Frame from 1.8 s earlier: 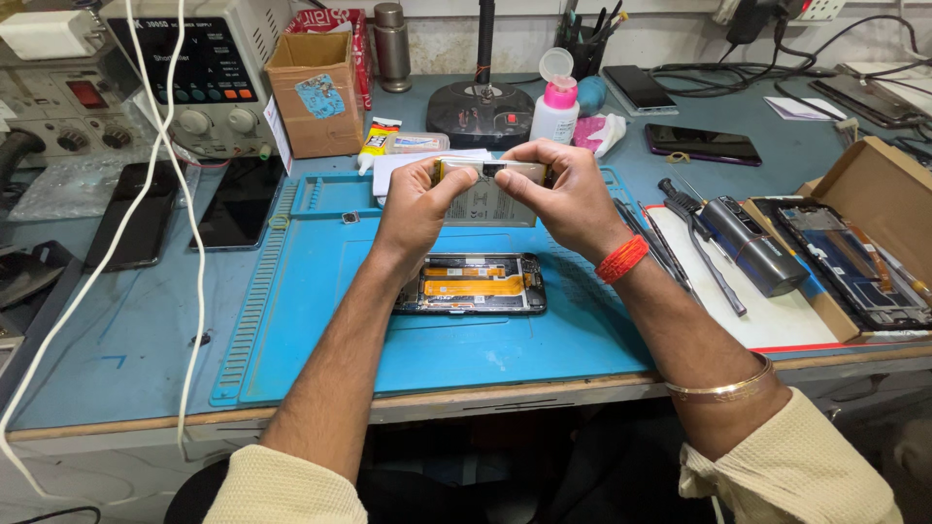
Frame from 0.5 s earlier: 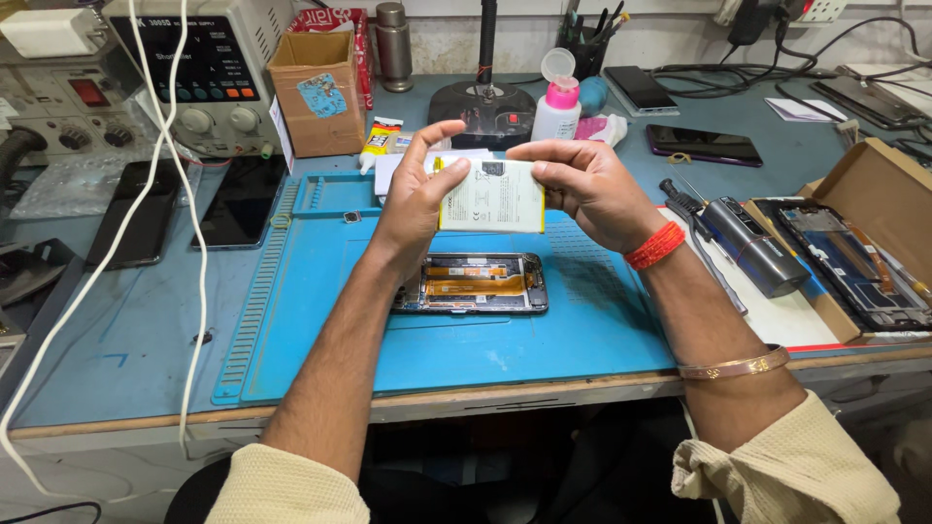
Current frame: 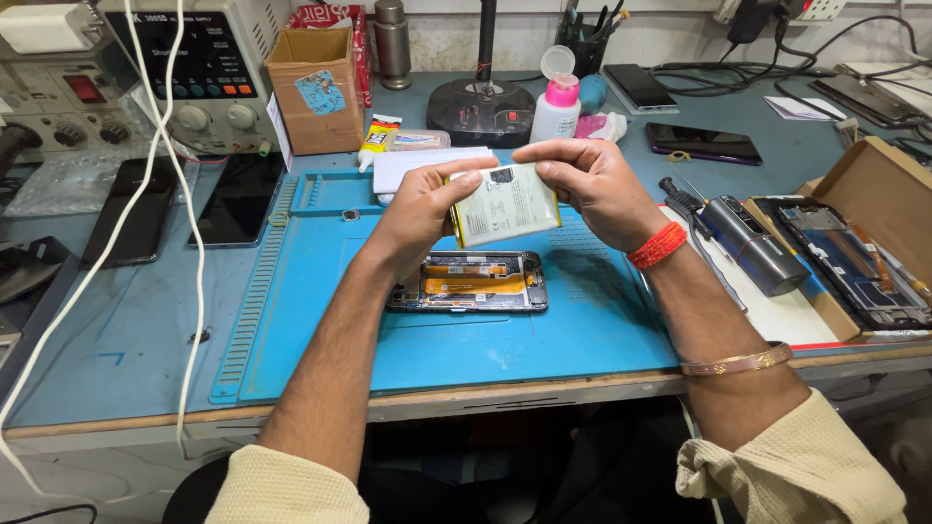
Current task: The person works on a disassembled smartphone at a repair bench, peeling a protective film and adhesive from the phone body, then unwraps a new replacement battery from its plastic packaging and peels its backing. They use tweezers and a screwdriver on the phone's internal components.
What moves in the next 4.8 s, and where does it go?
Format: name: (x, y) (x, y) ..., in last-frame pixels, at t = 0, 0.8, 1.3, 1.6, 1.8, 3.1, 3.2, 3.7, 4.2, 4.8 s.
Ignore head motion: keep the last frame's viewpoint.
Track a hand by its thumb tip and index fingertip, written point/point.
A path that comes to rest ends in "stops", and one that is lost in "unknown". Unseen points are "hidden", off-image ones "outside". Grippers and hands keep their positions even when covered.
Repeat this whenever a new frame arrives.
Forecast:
white phone battery with yellow edges: (504, 204) (489, 188) (475, 193) (480, 188) (487, 179) (497, 189) (498, 188) (504, 174) (462, 179) (492, 178)
left hand: (482, 172)/(503, 163) (455, 154)/(482, 170) (462, 172)/(478, 171) (445, 156)/(469, 168) (439, 127)/(462, 124) (475, 170)/(467, 165) (474, 170)/(466, 166) (466, 151)/(470, 149) (451, 144)/(439, 128) (469, 165)/(483, 169)
right hand: (542, 168)/(518, 158) (526, 162)/(510, 148) (518, 175)/(498, 162) (523, 165)/(508, 152) (531, 157)/(515, 144) (531, 157)/(516, 147) (532, 157)/(515, 147) (548, 142)/(533, 130) (515, 175)/(498, 186) (527, 156)/(506, 157)

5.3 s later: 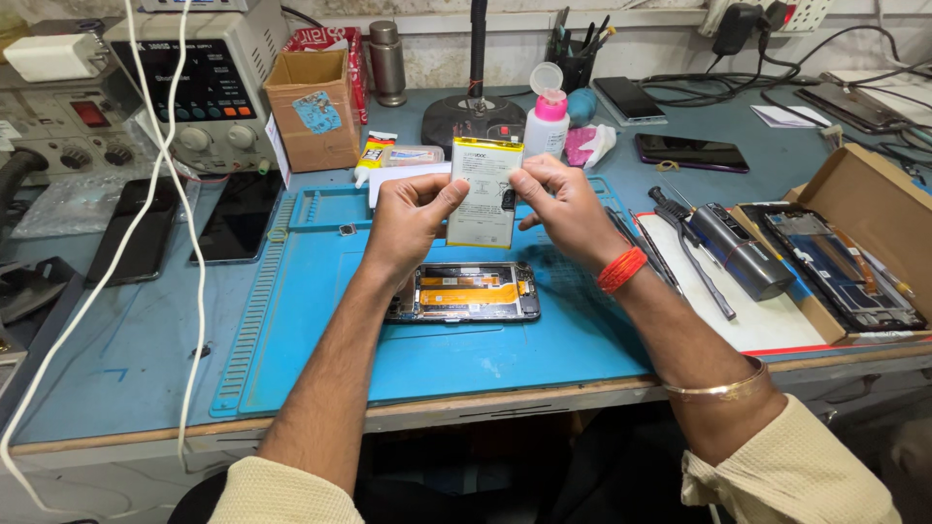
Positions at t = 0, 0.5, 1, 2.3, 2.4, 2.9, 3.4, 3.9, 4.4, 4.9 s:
white phone battery with yellow edges: (484, 194) (489, 193) (486, 181) (300, 213) (302, 214) (312, 215) (303, 218) stops
opened smartphone body: (463, 291) (463, 291) (463, 291) (463, 291) (463, 291) (463, 291) (463, 291) (458, 284) (453, 208) (431, 205)
wide orange flex cable: (467, 295) (467, 295) (467, 295) (467, 295) (467, 295) (467, 295) (467, 295) (469, 289) (460, 215) (432, 222)
left hand: (467, 184)/(478, 181) (477, 188)/(486, 182) (467, 179)/(479, 173) (297, 228)/(248, 154) (299, 228)/(254, 152) (313, 226)/(292, 163) (443, 357)/(428, 246) (425, 329)/(404, 239) (349, 159)/(402, 119) (363, 153)/(471, 162)
right hand: (512, 173)/(497, 179) (523, 167)/(529, 120) (499, 179)/(516, 120) (526, 160)/(506, 150) (527, 160)/(507, 151) (525, 162)/(505, 157) (492, 217)/(483, 211) (482, 247)/(474, 246) (495, 196)/(471, 199) (492, 211)/(489, 215)

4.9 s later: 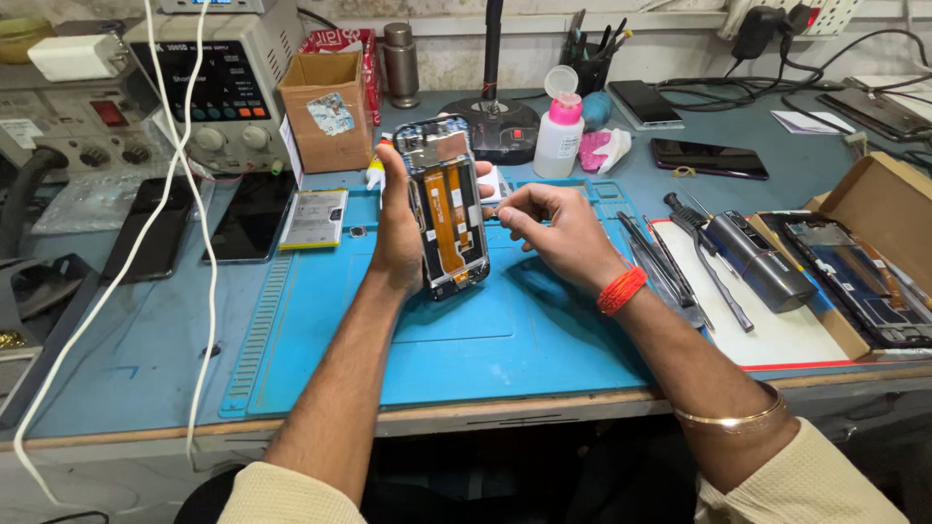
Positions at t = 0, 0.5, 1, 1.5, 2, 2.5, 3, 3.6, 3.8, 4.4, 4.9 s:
opened smartphone body: (443, 208) (442, 215) (451, 214) (470, 221) (480, 231) stops
metal tweezers: (645, 252) (645, 252) (643, 251) (641, 249) (627, 198) (571, 245) (566, 281) (548, 318) (541, 320) (532, 332) (532, 328)
wide orange flex cable: (443, 226) (443, 229) (448, 229) (464, 236) (471, 248) stops
left hand: (376, 155)/(484, 165) (384, 145)/(476, 161) (396, 151)/(487, 170) (413, 156)/(505, 160) (430, 166)/(518, 178) (426, 158)/(525, 182) (423, 163)/(520, 173) (428, 169)/(494, 126) (433, 169)/(498, 127) (426, 166)/(493, 126) (423, 168)/(491, 126)
right hand: (504, 215)/(501, 219) (482, 275)/(481, 257) (589, 237)/(607, 227) (623, 249)/(648, 251) (639, 170)/(644, 179) (564, 277)/(566, 255) (550, 293)/(544, 268) (506, 324)/(509, 302) (499, 326)/(502, 304) stops

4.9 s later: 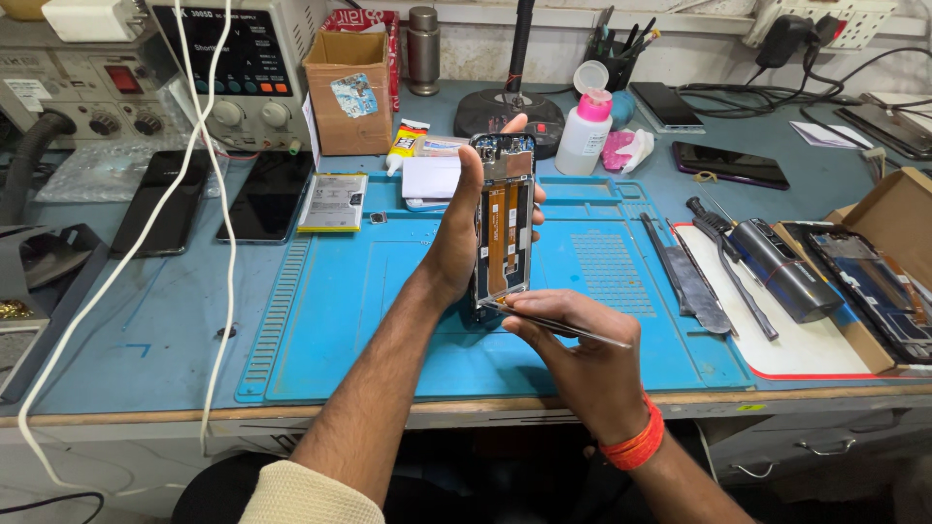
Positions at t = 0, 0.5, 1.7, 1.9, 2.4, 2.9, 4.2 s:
metal tweezers: (562, 326) (557, 326) (651, 269) (713, 247) (727, 310) (723, 311) (720, 326)
thin dark strip: hidden hidden (543, 269) (606, 234) (630, 305) (635, 314) (634, 312)
right hand: (510, 325)/(515, 303) (508, 317)/(512, 304) (596, 260)/(602, 248) (646, 234)/(655, 225) (676, 317)/(670, 304) (672, 324)/(668, 312) (668, 333)/(665, 317)

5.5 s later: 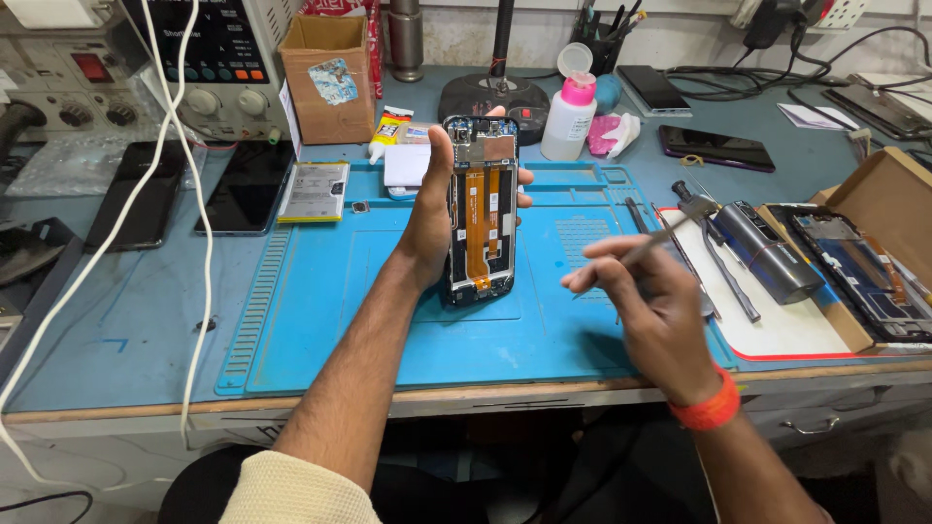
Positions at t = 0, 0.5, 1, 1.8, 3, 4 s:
metal tweezers: (638, 252) (509, 189) (495, 172) (498, 229) (530, 347) (502, 278)
wide orange flex cable: (476, 226) (474, 232) (480, 231) (480, 238) (498, 288) (487, 257)
right hand: (600, 267)/(591, 255) (494, 198)/(493, 157) (485, 180)/(492, 166) (508, 225)/(507, 212) (547, 334)/(535, 316) (495, 307)/(500, 280)

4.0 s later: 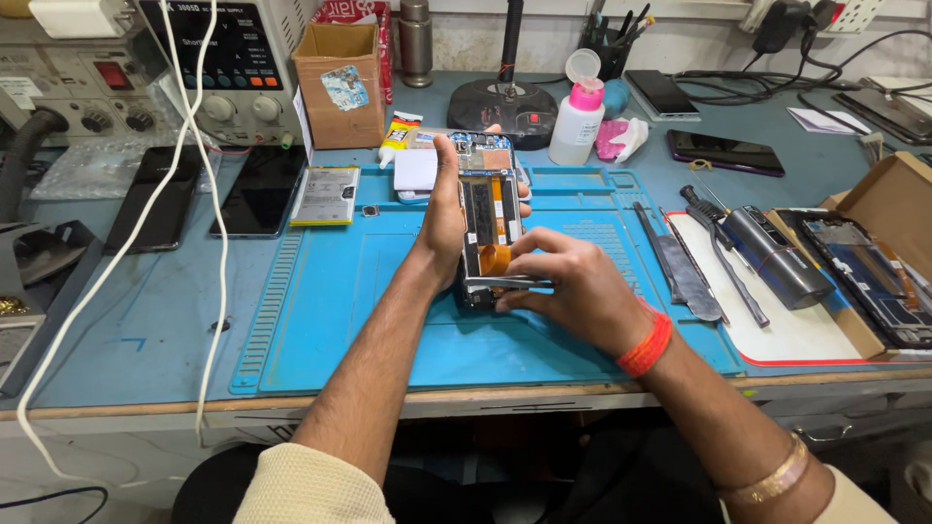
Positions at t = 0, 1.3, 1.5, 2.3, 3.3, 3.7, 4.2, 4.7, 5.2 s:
metal tweezers: (510, 281) (513, 258) (517, 257) (625, 162) (652, 156) (573, 200) (533, 182) (529, 207) (509, 218)
wide orange flex cable: (495, 261) (494, 247) (498, 241) (574, 161) (611, 217) stops
left hand: (432, 137)/(496, 124) (443, 142)/(508, 128) (438, 139)/(498, 124) (426, 137)/(487, 117) (431, 139)/(489, 117) (430, 135)/(529, 159) (438, 139)/(525, 156) (435, 145)/(506, 132) (462, 141)/(512, 115)
right hand: (503, 310)/(508, 283) (527, 260)/(518, 243) (530, 259)/(519, 241) (591, 173)/(603, 171) (629, 180)/(636, 179) (551, 214)/(557, 217) (515, 191)/(517, 163) (510, 215)/(526, 207) (491, 213)/(488, 177)

